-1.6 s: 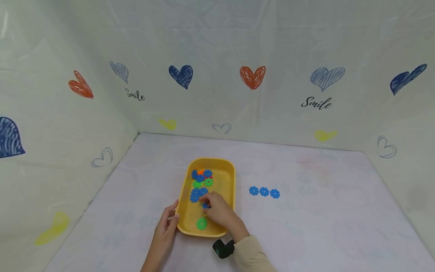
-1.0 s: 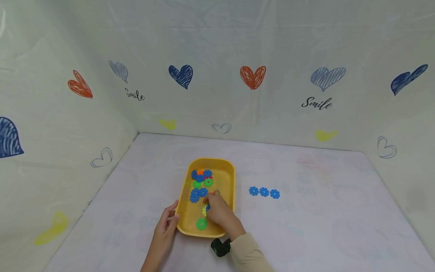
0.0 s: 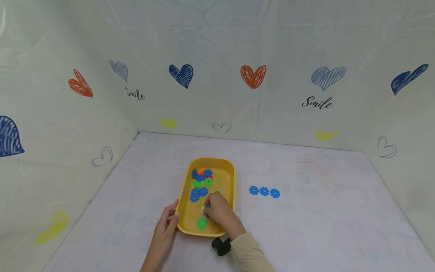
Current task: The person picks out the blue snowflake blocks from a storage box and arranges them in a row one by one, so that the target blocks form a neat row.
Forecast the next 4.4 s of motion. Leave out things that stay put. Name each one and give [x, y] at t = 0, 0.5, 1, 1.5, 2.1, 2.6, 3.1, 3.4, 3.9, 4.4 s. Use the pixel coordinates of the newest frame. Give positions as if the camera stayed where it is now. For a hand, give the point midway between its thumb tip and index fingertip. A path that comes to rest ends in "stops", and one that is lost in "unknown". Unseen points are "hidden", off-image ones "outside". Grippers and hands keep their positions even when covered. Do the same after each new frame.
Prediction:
blue snowflake block: [207, 209] [200, 208] [207, 198] [237, 193] [271, 193] [286, 195] stops
right hand: [202, 212] [198, 207] [208, 197] [240, 194] [275, 195] [291, 198] stops

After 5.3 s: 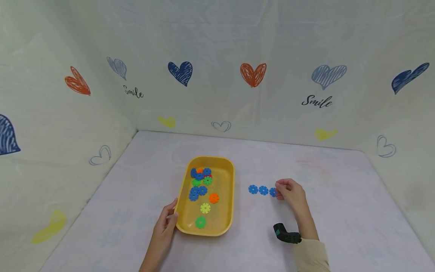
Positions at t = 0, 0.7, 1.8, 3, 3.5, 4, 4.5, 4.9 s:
blue snowflake block: [203, 190] [203, 190] [203, 190] [203, 192] [205, 192] [207, 188] [226, 182] [238, 181]
right hand: [275, 185] [214, 181] [200, 192] [200, 194] [204, 193] [208, 190] [228, 184] [240, 184]

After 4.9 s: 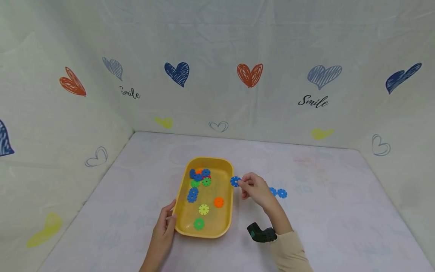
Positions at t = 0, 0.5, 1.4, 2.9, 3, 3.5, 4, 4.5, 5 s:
blue snowflake block: [236, 181] [251, 184] [281, 193] [293, 194] stops
right hand: [238, 184] [254, 187] [284, 196] [296, 198] [296, 199] [296, 199] [296, 199] [295, 197] [273, 184]

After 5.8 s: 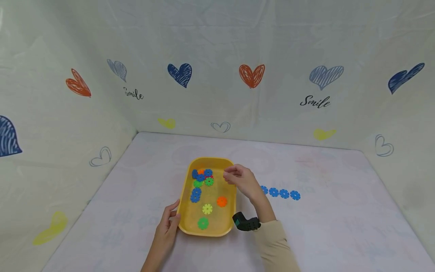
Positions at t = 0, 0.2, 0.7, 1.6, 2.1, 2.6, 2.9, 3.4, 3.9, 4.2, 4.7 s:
blue snowflake block: [195, 198] [195, 198] [195, 198] [195, 198] [195, 198] [196, 199] [198, 198] [212, 185] [240, 182] [256, 183] [280, 187]
right hand: [222, 175] [208, 179] [194, 193] [192, 199] [193, 200] [194, 199] [198, 199] [214, 187] [243, 184] [260, 185] [284, 191]

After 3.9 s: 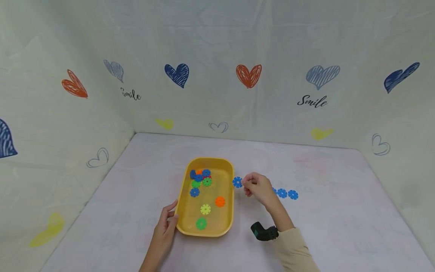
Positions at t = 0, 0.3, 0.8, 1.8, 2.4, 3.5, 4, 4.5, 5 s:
blue snowflake block: [238, 182] [254, 183] [278, 187] [304, 194] stops
right hand: [241, 184] [258, 185] [282, 191] [309, 198] [310, 199] [310, 200] [310, 200] [310, 199] [297, 190]

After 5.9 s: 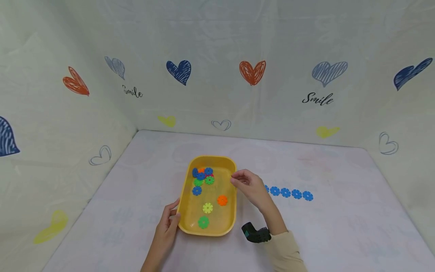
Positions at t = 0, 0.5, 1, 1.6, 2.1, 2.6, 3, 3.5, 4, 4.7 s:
blue snowflake block: [197, 190] [197, 190] [197, 190] [197, 190] [197, 191] [199, 192] [199, 192] [203, 194] [219, 189] [262, 194]
right hand: [229, 180] [202, 186] [195, 191] [194, 192] [194, 193] [196, 194] [198, 195] [202, 194] [220, 190] [265, 195]

